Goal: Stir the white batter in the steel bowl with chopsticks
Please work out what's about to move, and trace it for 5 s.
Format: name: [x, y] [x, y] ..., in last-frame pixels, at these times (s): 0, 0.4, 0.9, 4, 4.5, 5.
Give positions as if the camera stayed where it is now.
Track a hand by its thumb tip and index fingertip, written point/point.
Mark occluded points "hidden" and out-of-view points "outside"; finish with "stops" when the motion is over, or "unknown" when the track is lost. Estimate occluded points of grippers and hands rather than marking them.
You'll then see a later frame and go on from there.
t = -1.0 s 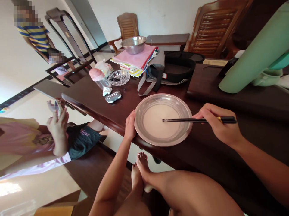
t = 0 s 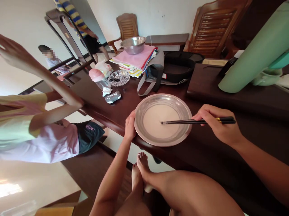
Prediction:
pair of black chopsticks: [198, 122] [192, 125] [194, 118] [199, 121] [190, 124] [199, 118]

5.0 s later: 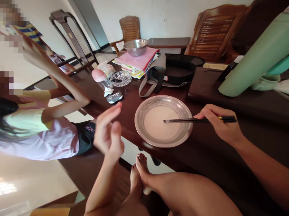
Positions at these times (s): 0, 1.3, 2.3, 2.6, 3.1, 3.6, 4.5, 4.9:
pair of black chopsticks: [200, 120] [192, 121] [191, 122] [190, 125] [200, 127] [189, 122] [196, 126] [191, 125]
right hand: [200, 113]/[196, 122] [195, 117]/[192, 124] [195, 120]/[192, 126] [195, 121]/[192, 127] [197, 118]/[194, 127] [194, 119]/[191, 125] [198, 116]/[194, 124] [196, 120]/[193, 126]

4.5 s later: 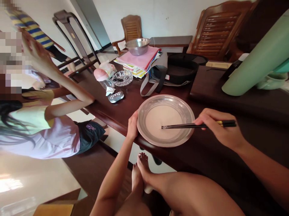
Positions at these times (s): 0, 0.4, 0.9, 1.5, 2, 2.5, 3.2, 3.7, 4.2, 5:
pair of black chopsticks: [199, 125] [193, 125] [204, 123] [199, 121] [193, 127] [202, 122] [199, 126] [195, 122] [198, 128] [198, 121]

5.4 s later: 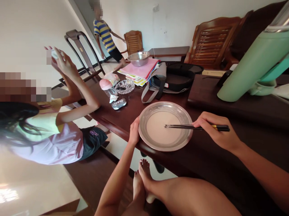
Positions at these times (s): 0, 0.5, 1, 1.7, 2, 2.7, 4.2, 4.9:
pair of black chopsticks: [197, 127] [190, 131] [197, 127] [198, 129] [196, 127] [197, 128] [190, 131] [193, 132]

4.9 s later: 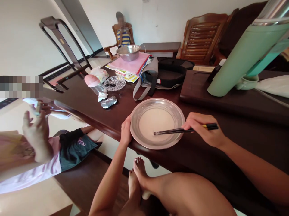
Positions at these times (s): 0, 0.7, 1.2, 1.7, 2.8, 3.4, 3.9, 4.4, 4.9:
pair of black chopsticks: [186, 130] [187, 129] [182, 122] [194, 121] [175, 102] [168, 110] [173, 106] [171, 112] [172, 107]
right hand: [187, 121]/[185, 130] [187, 120]/[185, 129] [187, 119]/[184, 126] [193, 110]/[190, 121] [185, 83]/[180, 95] [180, 90]/[175, 101] [184, 88]/[178, 100] stops

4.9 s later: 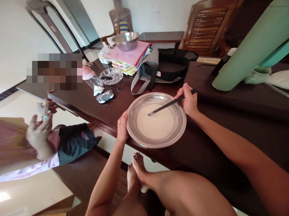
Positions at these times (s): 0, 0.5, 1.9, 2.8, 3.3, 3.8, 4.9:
pair of black chopsticks: [173, 103] [170, 108] [169, 103] [169, 103] [171, 107] [169, 103] [168, 109]
small oval silver pack with white dots: [105, 96] [105, 96] [105, 96] [105, 96] [105, 96] [105, 96] [81, 98]
left hand: [126, 113]/[132, 109] [126, 113]/[132, 108] [126, 112]/[132, 109] [125, 113]/[131, 109] [125, 113]/[131, 108] [125, 113]/[131, 108] [94, 101]/[91, 100]
right hand: [186, 83]/[179, 97] [181, 85]/[175, 98] [183, 83]/[175, 97] [179, 86]/[176, 98] stops

